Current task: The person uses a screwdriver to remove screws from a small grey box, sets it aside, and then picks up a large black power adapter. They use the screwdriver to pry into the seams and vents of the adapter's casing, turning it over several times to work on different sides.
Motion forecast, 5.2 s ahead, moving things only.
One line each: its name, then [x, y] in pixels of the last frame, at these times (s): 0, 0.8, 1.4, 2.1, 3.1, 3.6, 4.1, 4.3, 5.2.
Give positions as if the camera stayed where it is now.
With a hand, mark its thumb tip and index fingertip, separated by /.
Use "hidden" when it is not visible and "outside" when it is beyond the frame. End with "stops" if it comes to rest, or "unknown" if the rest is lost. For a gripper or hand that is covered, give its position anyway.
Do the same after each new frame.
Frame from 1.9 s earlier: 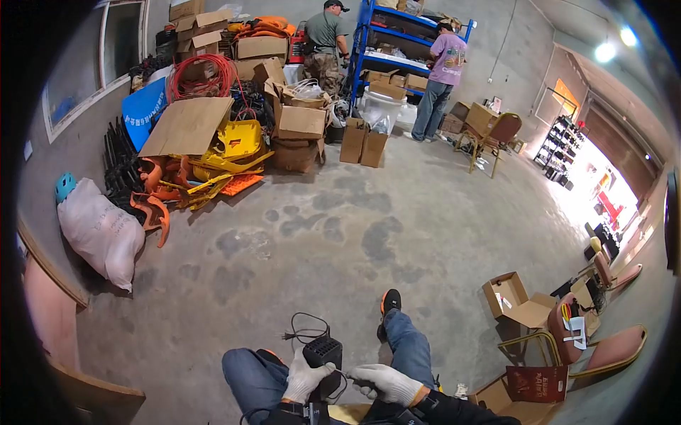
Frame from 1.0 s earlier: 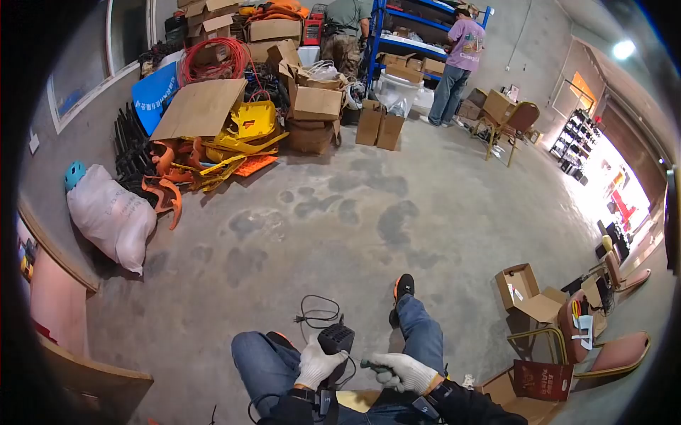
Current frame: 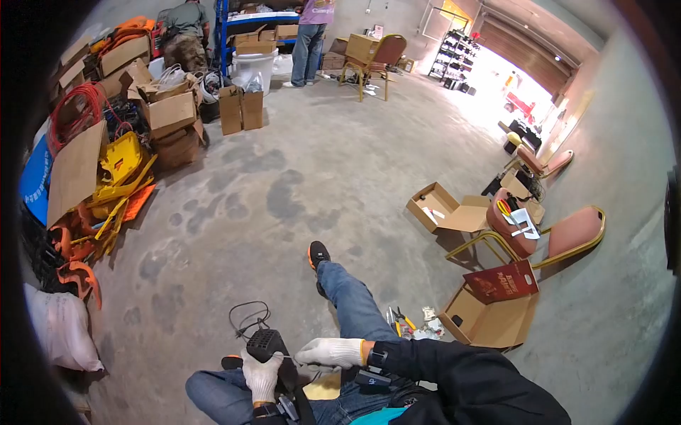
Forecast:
right hand: [300, 360]/[309, 369] [307, 349]/[311, 359] [313, 357]/[308, 351] [302, 361]/[310, 363] [302, 358]/[305, 348] [299, 347]/[305, 359] [309, 358]/[303, 356] [300, 350]/[309, 365] [301, 352]/[316, 361]

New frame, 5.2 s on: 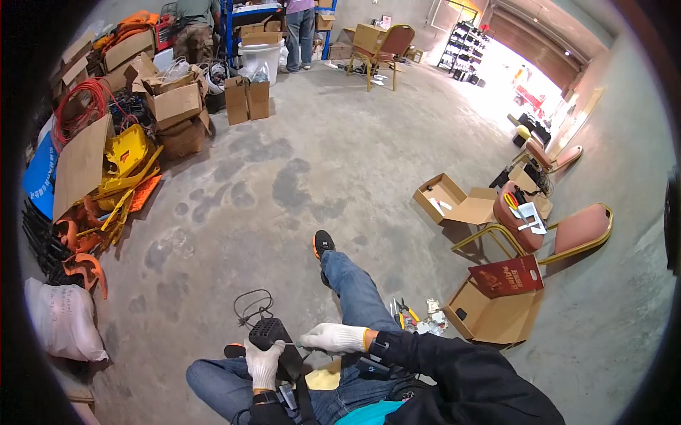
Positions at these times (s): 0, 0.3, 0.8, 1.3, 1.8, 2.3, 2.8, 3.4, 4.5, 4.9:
green-handled screwdriver: [303, 346] [302, 340] [300, 337] [299, 333] [301, 335] [301, 338] [303, 333] [294, 336] [298, 333] [300, 334]
right hand: [300, 341]/[316, 351] [298, 341]/[302, 334] [301, 326]/[310, 343] [303, 319]/[308, 330] [301, 333]/[304, 328] [306, 327]/[308, 328] [304, 339]/[303, 326] [302, 334]/[304, 328] [307, 324]/[309, 324] [309, 329]/[312, 328]

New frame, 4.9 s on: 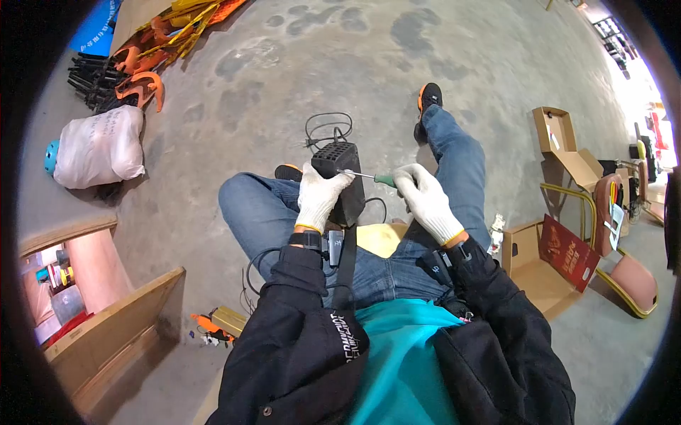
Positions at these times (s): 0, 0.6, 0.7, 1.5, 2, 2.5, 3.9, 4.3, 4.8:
left hand: [348, 174]/[321, 165] [350, 173]/[320, 164] [349, 173]/[320, 164] [354, 173]/[337, 155] [348, 174]/[322, 162] [356, 175]/[338, 154] [352, 175]/[320, 165] stops
right hand: [399, 177]/[399, 178] [400, 177]/[399, 176] [396, 181]/[397, 174] [397, 187]/[397, 172] [400, 177]/[398, 175] [404, 184]/[402, 176] [401, 181]/[401, 172] [405, 175]/[404, 168] [402, 176]/[405, 164]

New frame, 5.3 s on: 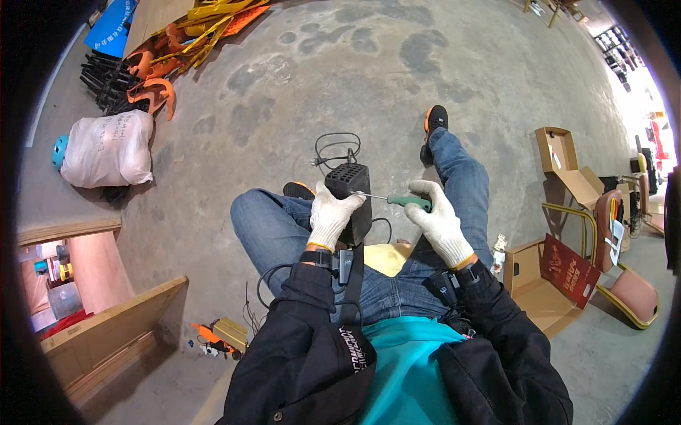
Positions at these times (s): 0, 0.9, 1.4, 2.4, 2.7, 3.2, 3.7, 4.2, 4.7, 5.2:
green-handled screwdriver: [396, 200] [396, 200] [397, 198] [397, 204] [398, 199] [400, 201] [393, 200] [374, 191] stops
left hand: [363, 195]/[331, 186] [361, 197]/[332, 186] [362, 196]/[331, 185] [361, 197]/[330, 186] [362, 196]/[329, 186] [362, 197]/[330, 186] [369, 198]/[335, 185] [366, 197]/[344, 182] [366, 200]/[348, 185] [368, 202]/[342, 188]
right hand: [408, 203]/[414, 186] [410, 200]/[412, 185] [410, 207]/[413, 185] [412, 200]/[414, 191] [414, 203]/[414, 188] [416, 203]/[412, 191] [383, 213]/[380, 207] [366, 199]/[372, 195] stops

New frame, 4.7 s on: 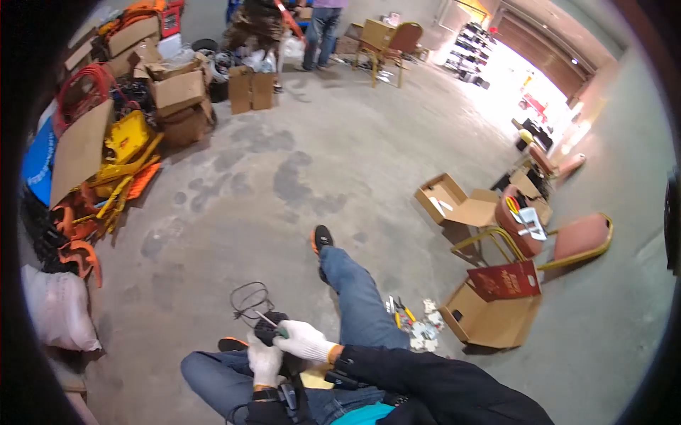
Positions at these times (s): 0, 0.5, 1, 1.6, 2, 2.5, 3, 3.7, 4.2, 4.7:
black power adapter with cord: [273, 334] [274, 336] [274, 336] [274, 338] [273, 336] [269, 337] [232, 339] [242, 337] [243, 337] [257, 334]
green-handled screwdriver: [280, 329] [282, 330] [283, 329] [281, 333] [288, 327] [305, 316] [306, 306] [307, 300] [308, 294] [285, 303]
left hand: [279, 338]/[261, 331] [281, 339]/[257, 335] [284, 340]/[259, 335] [285, 339]/[260, 335] [282, 337]/[255, 334] [275, 336]/[247, 331] [231, 332]/[209, 333] [241, 331]/[222, 330] [243, 331]/[223, 332] [253, 330]/[237, 324]
right hand: [276, 340]/[282, 333] [274, 340]/[283, 335] [275, 342]/[284, 335] [277, 342]/[284, 335] [281, 336]/[287, 331] [296, 325]/[301, 325] [301, 315]/[305, 318] [300, 307]/[303, 311] [299, 299]/[303, 305] [277, 310]/[277, 312]

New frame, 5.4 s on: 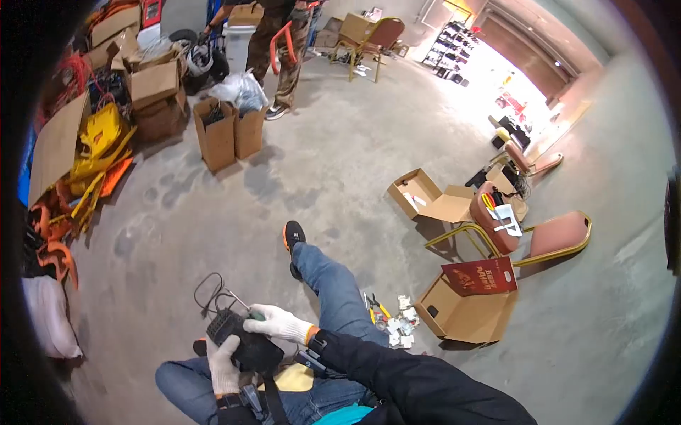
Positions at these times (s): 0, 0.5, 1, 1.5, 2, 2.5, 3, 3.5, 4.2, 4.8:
green-handled screwdriver: [254, 312] [257, 317] [255, 314] [265, 300] [260, 318] [258, 320] [258, 319] [272, 321] [280, 327] [278, 322]
left hand: [238, 339]/[227, 318] [249, 342]/[238, 319] [249, 344]/[244, 319] [231, 335]/[220, 318] [228, 332]/[220, 319] [229, 332]/[221, 319] [233, 333]/[222, 319] [240, 337]/[224, 319] [246, 341]/[226, 326] [245, 340]/[223, 326]
right hand: [246, 325]/[245, 318] [253, 337]/[243, 318] [251, 335]/[240, 321] [261, 312]/[265, 303] [266, 326]/[262, 311] [264, 325]/[260, 313] [262, 323]/[264, 316] [272, 325]/[274, 324] [279, 322]/[283, 334] [283, 308]/[282, 322]

